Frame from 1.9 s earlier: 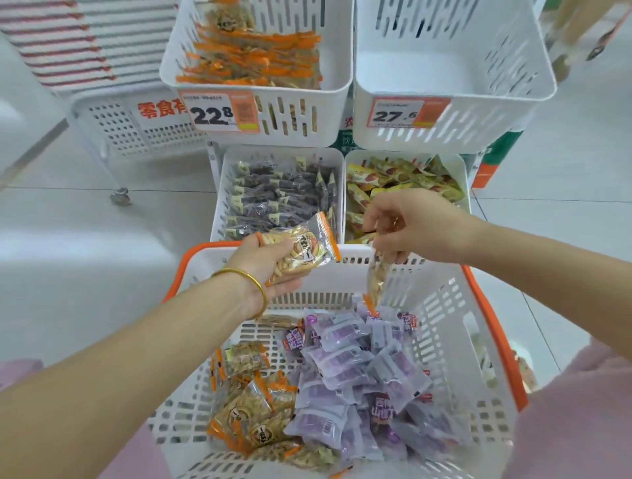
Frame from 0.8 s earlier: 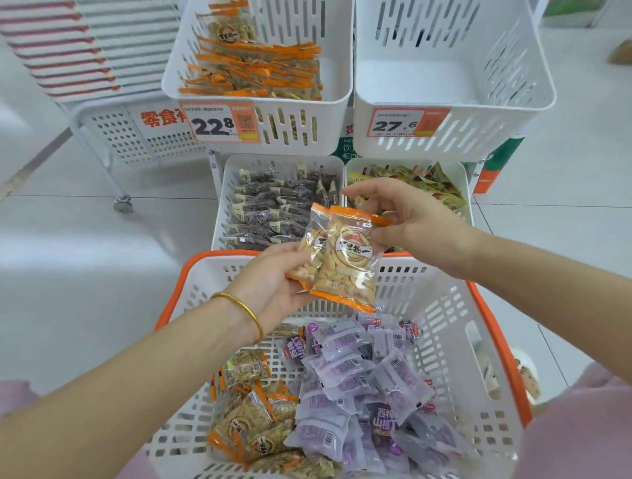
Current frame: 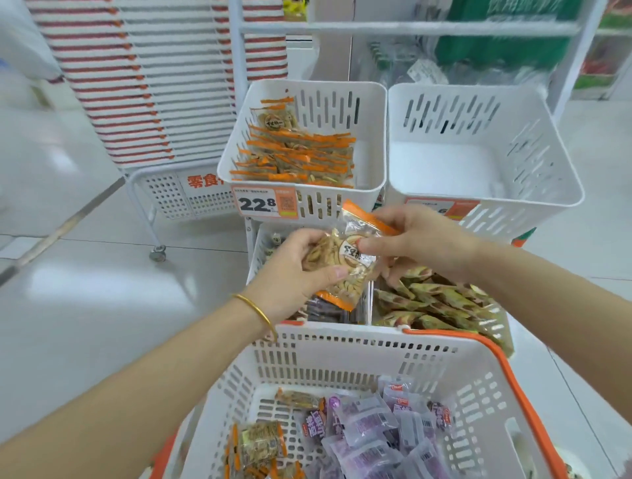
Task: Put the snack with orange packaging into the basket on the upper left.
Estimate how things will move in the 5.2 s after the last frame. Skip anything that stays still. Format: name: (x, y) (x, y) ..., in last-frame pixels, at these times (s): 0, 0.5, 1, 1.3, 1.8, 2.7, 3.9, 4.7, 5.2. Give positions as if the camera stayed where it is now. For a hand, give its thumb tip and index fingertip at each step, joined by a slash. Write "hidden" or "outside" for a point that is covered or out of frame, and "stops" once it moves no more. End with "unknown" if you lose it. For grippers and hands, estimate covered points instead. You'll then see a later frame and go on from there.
orange-edged peanut packet: (353, 257) (314, 112) (302, 119) stops
orange-edged peanut packet: (299, 400) (299, 400) (299, 400) (299, 400) (299, 400) (247, 413) (294, 388) (375, 338) (352, 255)
orange-edged peanut packet: hidden hidden hidden hidden hidden (203, 471) (266, 418) (334, 330) (325, 252)
left hand: (349, 267)/(335, 233) (287, 150)/(282, 139) (286, 151)/(286, 147) (278, 145)/(277, 151) (233, 398)/(244, 381) (202, 459)/(214, 445) (265, 390)/(252, 357) (345, 313)/(354, 330) (351, 276)/(333, 233)
right hand: (355, 248)/(347, 235) (326, 97)/(321, 99) (303, 114)/(307, 113) (313, 111)/(320, 92) (311, 360)/(299, 355) (254, 410)/(256, 408) (307, 371)/(294, 366) (387, 301)/(388, 311) (347, 253)/(343, 235)

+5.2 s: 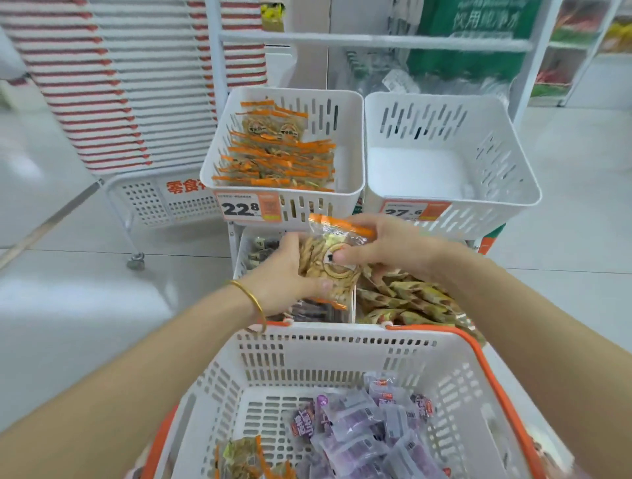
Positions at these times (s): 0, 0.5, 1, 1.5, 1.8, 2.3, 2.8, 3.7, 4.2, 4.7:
orange-edged peanut packet: (336, 259) (316, 112) (315, 131) stops
orange-edged peanut packet: hidden hidden hidden hidden outside outside (329, 399) (388, 358) (372, 343) (347, 348)
orange-edged peanut packet: hidden hidden hidden hidden outside outside (289, 400) (323, 345) (323, 348) hidden
left hand: (335, 278)/(317, 238) (293, 158)/(286, 135) (286, 160)/(287, 148) (232, 399)/(243, 377) (203, 472)/(217, 440) (218, 453)/(224, 422) (314, 363)/(308, 382) (350, 340)/(334, 341) (330, 326)/(343, 333) (341, 349)/(321, 341)
right hand: (331, 257)/(327, 240) (330, 112)/(326, 108) (334, 119)/(330, 108) (303, 394)/(283, 392) outside/(264, 460) outside/(253, 477) (334, 386)/(325, 359) (379, 333)/(375, 323) (374, 322)/(374, 310) (355, 335)/(357, 284)

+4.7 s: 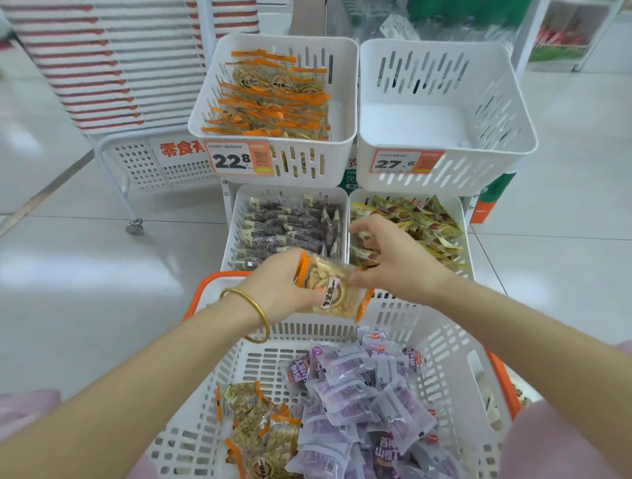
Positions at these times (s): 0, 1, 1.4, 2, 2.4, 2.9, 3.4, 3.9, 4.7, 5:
orange-edged peanut packet: (334, 288) (332, 206) (337, 107) (333, 117) (329, 122) (328, 138) (319, 134) hidden hidden hidden
left hand: (328, 290)/(308, 280) (332, 221)/(326, 189) (305, 137)/(314, 135) (331, 134)/(330, 143) (314, 137)/(316, 142) (315, 149)/(310, 138) (305, 163)/(303, 133) (244, 353)/(248, 322) (213, 408)/(220, 375) (224, 404)/(230, 370)
right hand: (342, 277)/(345, 230) (330, 205)/(343, 193) (349, 85)/(359, 72) (350, 92)/(348, 81) (352, 110)/(344, 99) (345, 108)/(330, 103) (328, 118)/(320, 137) (291, 355)/(288, 371) (272, 439)/(264, 418) (276, 424)/(273, 421)

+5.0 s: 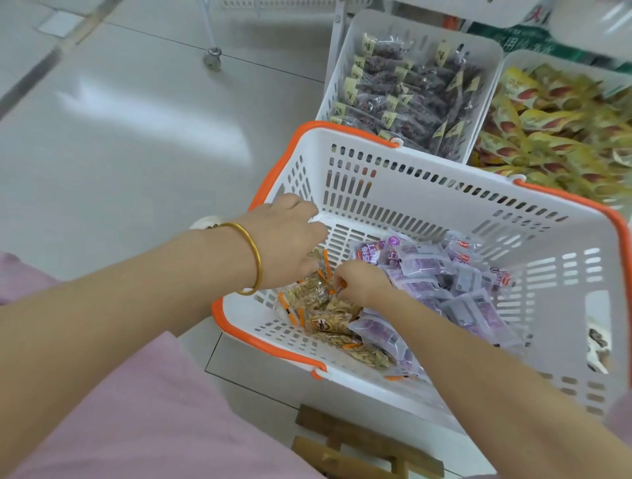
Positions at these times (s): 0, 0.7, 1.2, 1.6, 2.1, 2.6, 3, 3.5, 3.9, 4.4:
orange-edged peanut packet: (311, 293) (316, 296) (335, 277) (492, 162) (550, 141) (553, 124) (563, 71) (537, 68) (552, 54) outside
orange-edged peanut packet: (316, 262) (320, 263) (379, 217) (439, 169) (489, 107) (499, 84) (487, 80) (494, 44) hidden hidden
left hand: (319, 255)/(324, 227) (324, 255)/(328, 229) (335, 230)/(332, 197) (464, 186)/(464, 171) (476, 129)/(465, 109) (491, 98)/(502, 94) (491, 68)/(492, 72) (543, 70)/(516, 63) (533, 94)/(537, 41) outside
right hand: (340, 291)/(337, 288) (308, 323)/(319, 304) (335, 262)/(339, 260) (469, 169)/(476, 157) (571, 124)/(588, 117) (583, 92)/(586, 84) (584, 87)/(580, 82) (552, 89)/(572, 92) (588, 22)/outside outside

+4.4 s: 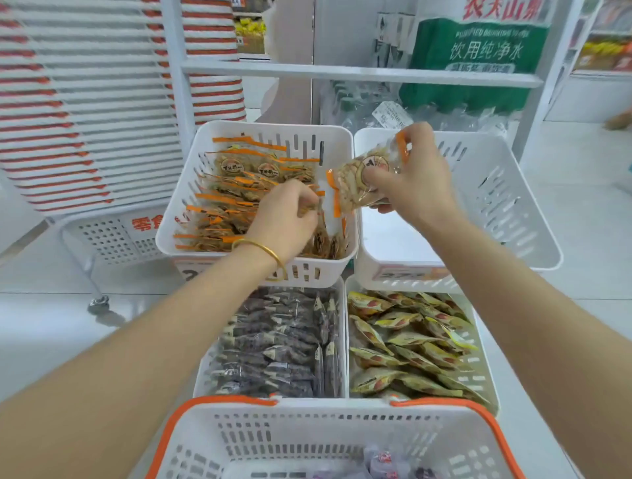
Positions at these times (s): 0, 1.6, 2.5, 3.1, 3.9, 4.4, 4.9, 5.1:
orange-edged peanut packet: (365, 180) (329, 195) (323, 215) (323, 230) hidden hidden hidden hidden
left hand: (311, 206)/(318, 194) (315, 243)/(333, 243) (285, 204)/(289, 199) (299, 208)/(299, 192) outside outside outside outside
right hand: (369, 170)/(392, 144) (346, 168)/(349, 140) (340, 193)/(343, 170) (321, 210)/(318, 185) outside outside outside outside

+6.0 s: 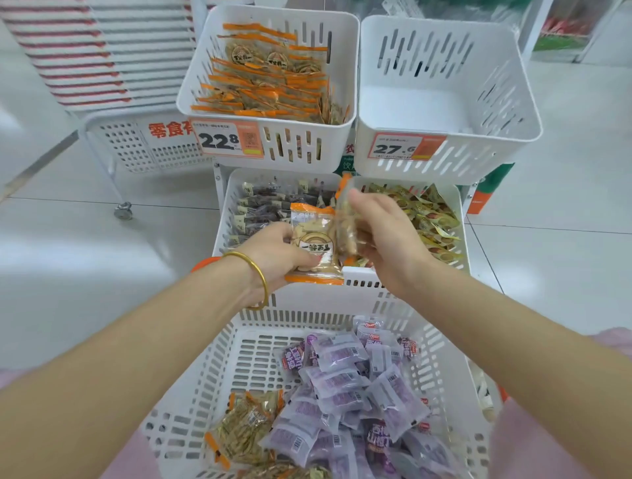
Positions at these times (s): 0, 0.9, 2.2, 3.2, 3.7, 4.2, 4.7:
orange-edged peanut packet: (346, 221) (352, 240) (340, 78) (330, 64) (330, 64) hidden hidden
orange-edged peanut packet: (313, 244) (310, 252) (317, 75) hidden hidden hidden hidden
orange-edged peanut packet: hidden hidden hidden hidden hidden (204, 454) (180, 447)
left hand: (316, 269)/(316, 246) (306, 217)/(302, 212) (317, 79)/(302, 43) (331, 92)/(319, 71) (305, 84)/(299, 62) (186, 402)/(201, 370) (185, 400)/(194, 366)
right hand: (345, 194)/(342, 203) (346, 219)/(351, 221) (336, 62)/(359, 32) (322, 56)/(338, 38) (342, 51)/(334, 59) (245, 381)/(240, 366) (241, 439)/(245, 405)

